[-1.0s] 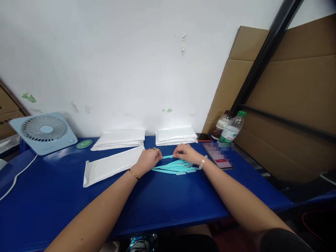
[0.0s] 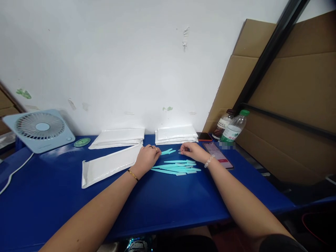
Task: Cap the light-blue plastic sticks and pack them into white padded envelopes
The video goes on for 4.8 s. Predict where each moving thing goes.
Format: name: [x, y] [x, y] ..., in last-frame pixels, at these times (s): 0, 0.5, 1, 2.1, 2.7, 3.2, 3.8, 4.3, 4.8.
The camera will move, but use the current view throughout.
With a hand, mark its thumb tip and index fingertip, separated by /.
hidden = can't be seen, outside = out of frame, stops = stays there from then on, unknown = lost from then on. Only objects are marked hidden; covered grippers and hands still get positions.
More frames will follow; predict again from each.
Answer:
left hand: [161, 153]/[160, 156] [161, 153]/[162, 150] [164, 160]/[163, 162] [157, 154]/[158, 150] [165, 158]/[165, 159] [157, 153]/[159, 147] [161, 155]/[160, 151] [160, 154]/[161, 156] [162, 154]/[164, 150]
right hand: [180, 154]/[181, 153] [187, 160]/[188, 160] [178, 158]/[178, 158] [187, 154]/[187, 154] [181, 157]/[182, 158] [180, 158]/[180, 158] [178, 164]/[177, 163] [183, 154]/[181, 154] [186, 166]/[187, 165]

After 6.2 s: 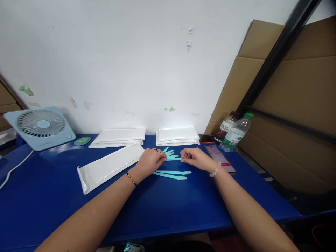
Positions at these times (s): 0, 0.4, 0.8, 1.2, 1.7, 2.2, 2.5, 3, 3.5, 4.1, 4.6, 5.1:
left hand: [166, 158]/[164, 162] [162, 158]/[163, 153] [169, 161]/[169, 159] [163, 158]/[164, 152] [168, 162]/[169, 157] [163, 153]/[163, 157] [162, 154]/[163, 156] [163, 155]/[163, 157] [163, 155]/[164, 157] [164, 156]/[164, 159] [170, 169]/[168, 171] [162, 162]/[160, 162]
right hand: [182, 160]/[183, 160] [185, 172]/[185, 168] [181, 162]/[182, 162] [185, 155]/[186, 155] [179, 170]/[179, 169] [185, 151]/[185, 150] [185, 148]/[186, 151] [185, 148]/[184, 148] [182, 150]/[183, 149] [182, 151]/[183, 150] [184, 159]/[185, 160] [185, 159]/[186, 159]

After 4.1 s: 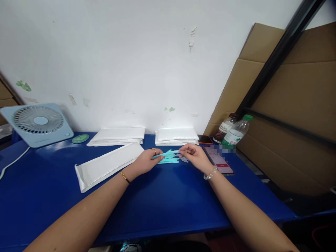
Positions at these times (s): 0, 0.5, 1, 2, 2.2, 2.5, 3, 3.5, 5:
small clear plastic caps: [184, 157] [181, 154] [181, 153] [183, 150] stops
left hand: [164, 156]/[163, 159] [169, 169]/[167, 171] [161, 162]/[159, 162] [167, 167]/[164, 168] [163, 165]/[162, 163] [161, 162]/[158, 162] [162, 158]/[158, 160] [166, 165]/[162, 165] [163, 161]/[161, 161]
right hand: [181, 151]/[182, 150] [183, 159]/[184, 160] [184, 159]/[185, 159] [179, 166]/[178, 166] [182, 159]/[178, 157] [182, 155]/[181, 157] [183, 154]/[182, 156] [182, 158]/[179, 160] [186, 161]/[184, 162]

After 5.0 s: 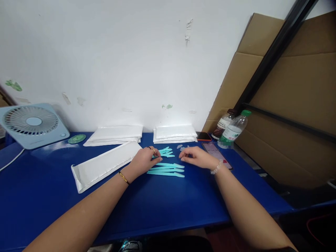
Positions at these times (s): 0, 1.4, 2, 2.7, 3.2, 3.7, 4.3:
left hand: [160, 159]/[158, 159] [160, 156]/[158, 159] [155, 155]/[154, 157] [155, 150]/[154, 154] [161, 158]/[159, 162] [155, 158]/[153, 160] [156, 151]/[157, 152]
right hand: [184, 159]/[182, 159] [176, 158]/[175, 155] [184, 151]/[184, 151] [181, 149]/[179, 149] [178, 155]/[176, 156] [181, 150]/[180, 151] [182, 146]/[180, 144]

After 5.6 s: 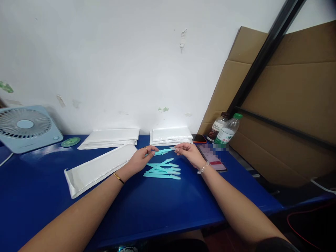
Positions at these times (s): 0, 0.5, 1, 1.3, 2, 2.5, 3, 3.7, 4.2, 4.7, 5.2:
small clear plastic caps: [172, 148] [177, 150] [182, 152] [179, 152] hidden hidden hidden [178, 144] hidden hidden hidden
left hand: [155, 152]/[157, 152] [157, 153]/[159, 154] [151, 156]/[152, 154] [151, 158]/[149, 159] [153, 155]/[152, 157] [149, 154]/[148, 152] [149, 152]/[148, 154] [157, 155]/[153, 157] [159, 161]/[157, 156] [162, 170]/[158, 167] [161, 172]/[156, 165]
right hand: [176, 150]/[176, 147] [175, 151]/[174, 150] [186, 152]/[183, 151] [182, 152]/[181, 154] [174, 152]/[173, 154] [189, 149]/[188, 148] [188, 153]/[185, 152] [182, 142]/[183, 142] [175, 152]/[177, 152] [167, 174]/[163, 165] [167, 173]/[164, 169]

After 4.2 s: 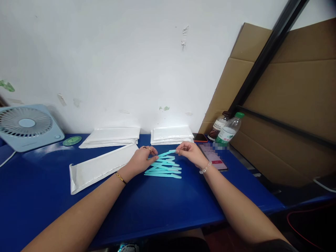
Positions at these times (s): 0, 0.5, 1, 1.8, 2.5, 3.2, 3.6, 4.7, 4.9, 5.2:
white padded envelope: [103, 167] [103, 167] [103, 167] [148, 139] [146, 162] [138, 156] [138, 155] [140, 164] stops
bunch of light-blue plastic sticks: [165, 167] [165, 165] [161, 168] [183, 143] [176, 150] [177, 154] [178, 154] [179, 150] [180, 148] [172, 155]
left hand: [160, 160]/[157, 155] [163, 169]/[159, 166] [162, 171]/[157, 163] [139, 137]/[138, 134] [149, 174]/[162, 146] [142, 162]/[151, 147] [142, 162]/[151, 147] [169, 157]/[164, 134] [156, 171]/[151, 142] [152, 172]/[151, 145]
right hand: [176, 151]/[178, 151] [168, 173]/[164, 164] [168, 172]/[165, 168] [174, 148]/[179, 148] [170, 154]/[174, 155] [186, 157]/[183, 155] [189, 156]/[185, 154] [170, 152]/[170, 160] [177, 151]/[176, 151] [179, 156]/[175, 154]

